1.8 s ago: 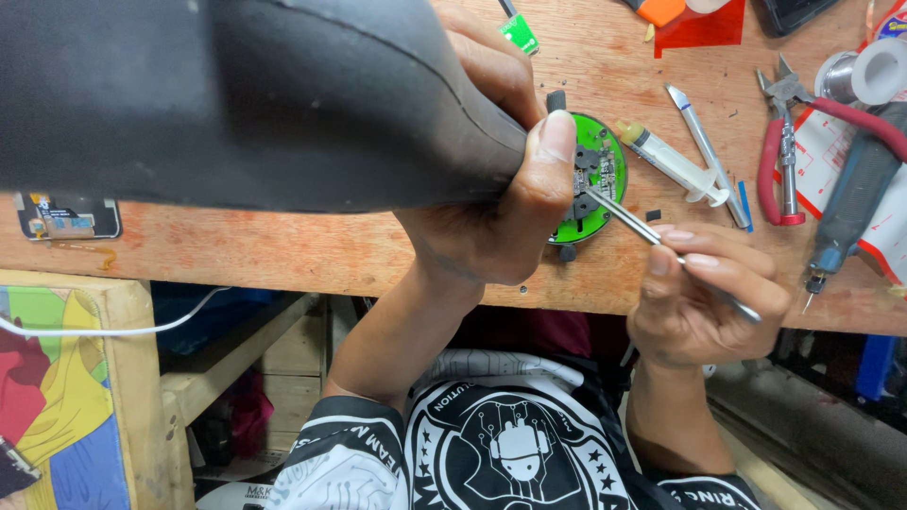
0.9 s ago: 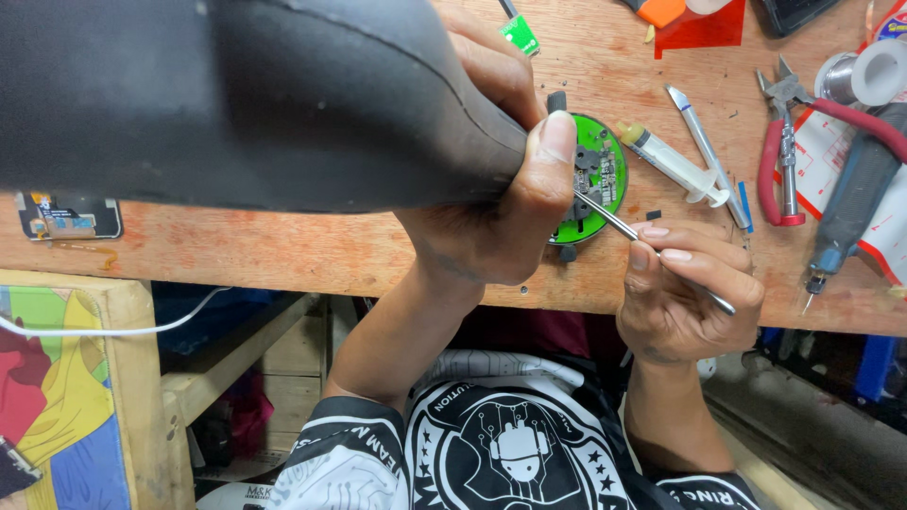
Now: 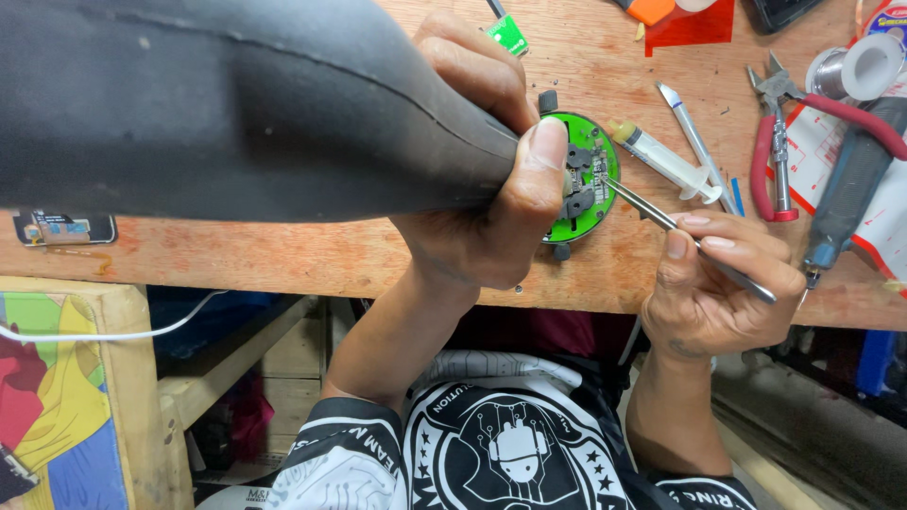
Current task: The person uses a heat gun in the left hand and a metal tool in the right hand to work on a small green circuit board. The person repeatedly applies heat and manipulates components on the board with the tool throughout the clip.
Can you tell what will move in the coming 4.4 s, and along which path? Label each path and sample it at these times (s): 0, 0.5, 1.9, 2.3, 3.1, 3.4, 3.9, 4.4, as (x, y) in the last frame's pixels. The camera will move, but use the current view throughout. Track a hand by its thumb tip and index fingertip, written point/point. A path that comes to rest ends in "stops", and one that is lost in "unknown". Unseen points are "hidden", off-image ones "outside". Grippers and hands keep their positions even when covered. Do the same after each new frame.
black heat gun: (241, 113) (241, 121) (300, 146) (285, 139) (280, 139) (248, 122) (235, 123) (251, 149)
metal tweezers: (690, 239) (722, 209) (714, 174) (711, 174) (721, 172) (731, 175) (739, 171) (721, 179)
left hand: (548, 128)/(523, 136) (558, 129)/(530, 133) (585, 138)/(592, 137) (582, 137)/(597, 128) (583, 143)/(580, 147) (551, 141)/(523, 145) (535, 133)/(509, 135) (568, 126)/(549, 132)
right hand: (677, 234)/(729, 246) (712, 209)/(757, 212) (692, 177)/(742, 167) (689, 178)/(738, 168) (702, 180)/(752, 174) (718, 186)/(769, 176) (721, 179)/(771, 175) (703, 186)/(753, 184)

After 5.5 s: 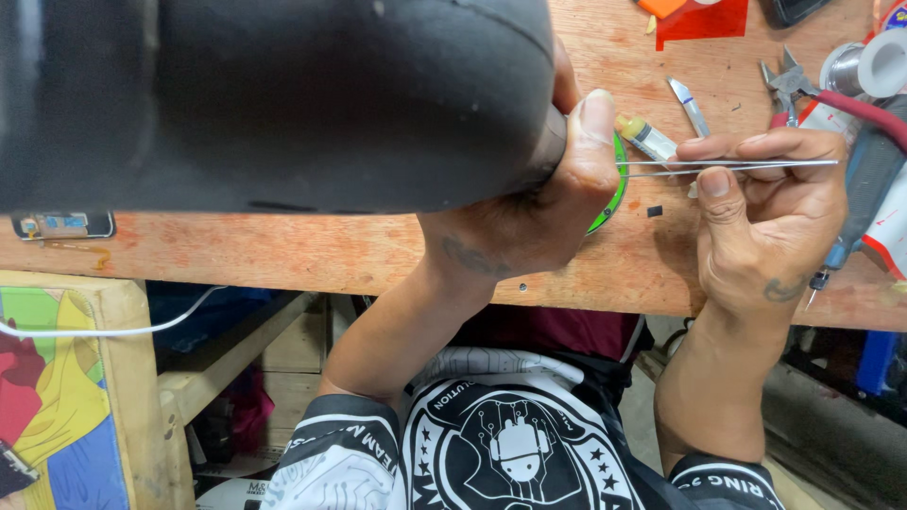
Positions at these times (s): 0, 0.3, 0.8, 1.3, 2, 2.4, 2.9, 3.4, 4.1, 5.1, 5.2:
black heat gun: (283, 106) (284, 107) (283, 108) (284, 107) (280, 125) (277, 123) (278, 127) (281, 127) (270, 137) (251, 182) (258, 184)
metal tweezers: (720, 166) (725, 166) (723, 165) (721, 163) (742, 201) (672, 274) (665, 258) (671, 258) (687, 253) (736, 193) (734, 192)
left hand: (606, 115)/(591, 137) (606, 108)/(590, 130) (608, 119)/(604, 134) (604, 109)/(586, 131) (601, 105)/(587, 138) (604, 101)/(582, 138) (608, 110)/(590, 139) (617, 117)/(605, 150) (592, 100)/(567, 128) (570, 145)/(538, 145) (578, 139)/(542, 142)
right hand: (702, 168)/(752, 158) (708, 167)/(758, 158) (706, 165)/(755, 157) (707, 164)/(754, 153) (735, 201)/(784, 198) (656, 272)/(712, 283) (646, 250)/(692, 255) (651, 246)/(697, 250) (675, 246)/(726, 252) (716, 196)/(760, 189) (714, 196)/(757, 190)

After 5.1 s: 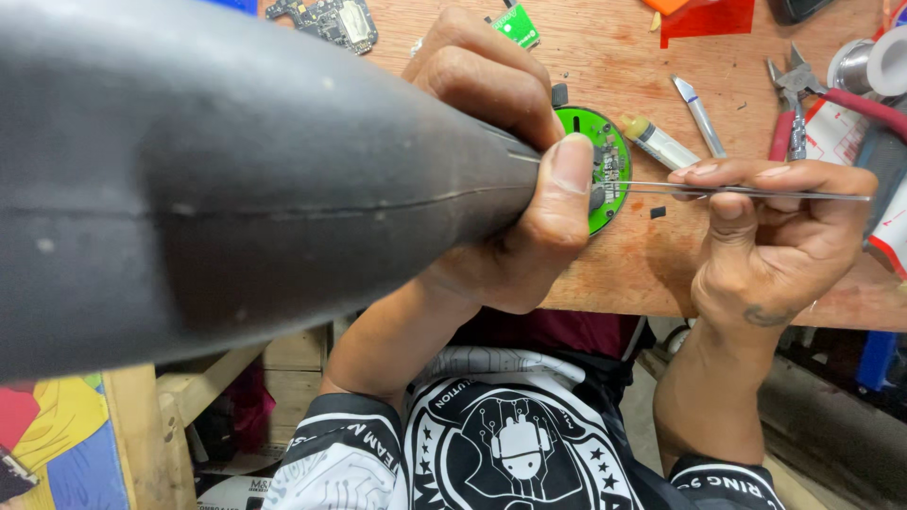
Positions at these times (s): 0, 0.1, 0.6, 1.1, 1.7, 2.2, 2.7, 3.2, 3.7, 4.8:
black heat gun: (248, 184) (255, 186) (311, 161) (305, 157) (309, 154) (289, 158) (263, 143) (243, 127) (248, 129) (279, 102)
metal tweezers: (740, 190) (737, 189) (733, 186) (728, 184) (727, 182) (751, 187) (744, 194) (747, 191) (708, 191) (710, 185)
left hand: (572, 145)/(540, 145) (581, 139)/(544, 142) (588, 149)/(592, 146) (593, 174)/(602, 136) (586, 161)/(589, 146) (587, 130)/(585, 138) (572, 114)/(546, 111) (554, 131)/(526, 154) (553, 122)/(530, 136) (586, 126)/(568, 147)
right hand: (719, 193)/(764, 187) (717, 194)/(761, 187) (713, 187)/(756, 183) (708, 184)/(753, 181) (706, 184)/(751, 180) (729, 191)/(778, 189) (729, 198)/(773, 196) (717, 192)/(774, 189) (684, 190)/(727, 189) (685, 181)/(731, 184)

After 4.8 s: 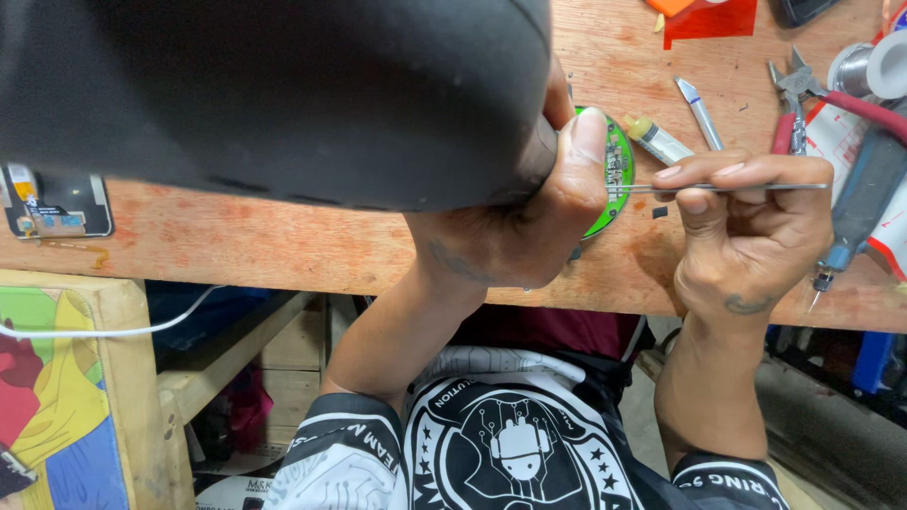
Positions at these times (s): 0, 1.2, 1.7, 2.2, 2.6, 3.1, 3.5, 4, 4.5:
black heat gun: (283, 99) (260, 94) (247, 101) (249, 97) (247, 93) (270, 82) (265, 79) (258, 86) (255, 86)
metal tweezers: (709, 187) (713, 201) (693, 193) (690, 193) (698, 191) (697, 189) (693, 189) (736, 190) (730, 198)
left hand: (588, 127)/(571, 147) (549, 117)/(527, 149) (546, 109)/(521, 116) (550, 110)/(528, 122) (544, 107)/(526, 130) (585, 116)/(551, 112) (577, 119)/(547, 120) (572, 118)/(550, 126) (564, 117)/(541, 124)
right hand: (684, 183)/(730, 186) (696, 198)/(745, 199) (674, 189)/(718, 193) (675, 183)/(717, 189) (683, 183)/(723, 189) (680, 180)/(720, 186) (675, 182)/(715, 187) (718, 184)/(766, 192) (712, 195)/(760, 200)

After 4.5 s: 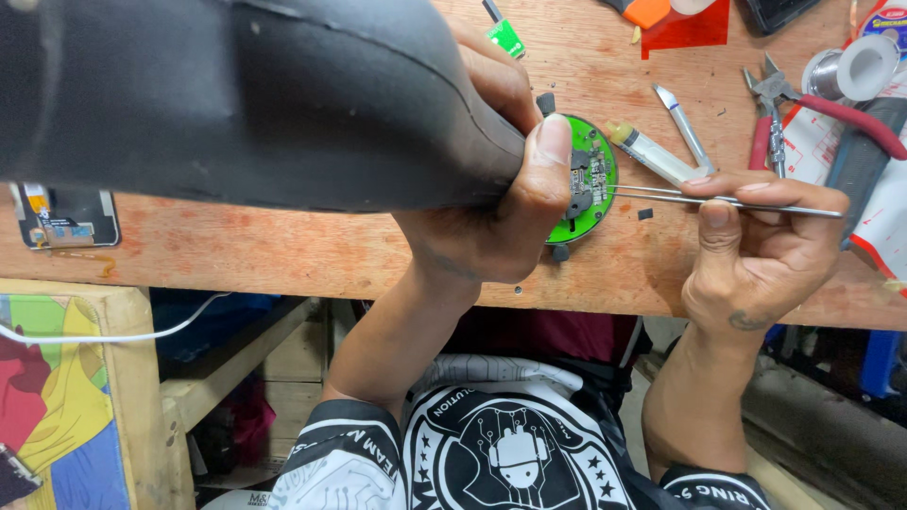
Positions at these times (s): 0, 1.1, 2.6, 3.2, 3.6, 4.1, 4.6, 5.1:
black heat gun: (255, 102) (245, 103) (277, 95) (265, 98) (267, 100) (280, 97) (277, 99) (269, 113)
metal tweezers: (723, 203) (691, 170) (699, 171) (680, 182) (679, 185) (680, 189) (680, 193) (705, 197)
left hand: (551, 125)/(528, 132) (523, 100)/(497, 120) (546, 111)/(521, 124) (539, 108)/(515, 121) (541, 111)/(519, 128) (546, 122)/(524, 129) (544, 117)/(522, 124) (557, 130)/(531, 139)
right hand: (705, 200)/(753, 204) (670, 173)/(721, 164) (675, 170)/(726, 168) (657, 181)/(704, 177) (657, 182)/(705, 179) (654, 185)/(705, 184) (655, 192)/(705, 189) (683, 194)/(731, 194)

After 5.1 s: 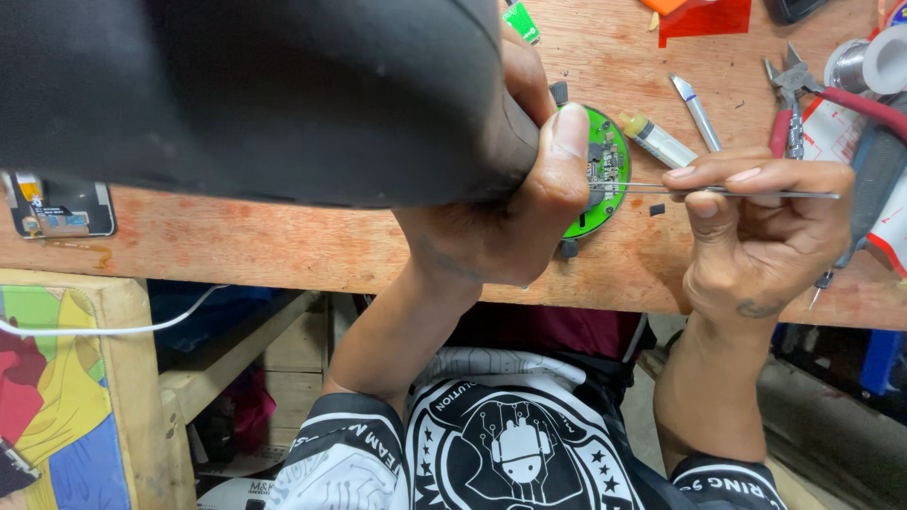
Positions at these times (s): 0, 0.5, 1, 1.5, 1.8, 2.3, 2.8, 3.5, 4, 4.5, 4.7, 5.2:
black heat gun: (269, 99) (265, 100) (250, 93) (240, 93) (242, 93) (245, 87) (253, 81) (242, 89) (241, 89) (236, 86) (233, 89) (243, 86)
metal tweezers: (714, 191) (692, 194) (683, 197) (684, 193) (676, 194) (676, 192) (678, 190) (736, 190) (721, 194) (694, 201) (681, 194) (676, 190)
left hand: (567, 120)/(541, 130) (567, 118)/(545, 132) (552, 115)/(530, 128) (548, 108)/(530, 125) (546, 110)/(523, 128) (547, 112)/(527, 123) (548, 111)/(530, 127) (544, 125)/(518, 141) (542, 120)/(514, 136) (534, 113)/(509, 120) (533, 113)/(509, 127) (536, 112)/(511, 132)
right hand: (692, 189)/(741, 189) (669, 194)/(718, 194) (665, 192)/(710, 195) (666, 189)/(710, 191) (660, 192)/(704, 191) (659, 192)/(702, 192) (657, 187)/(702, 190) (722, 184)/(770, 196) (704, 190)/(750, 199) (680, 200)/(729, 200) (659, 193)/(705, 190) (657, 192)/(701, 189)

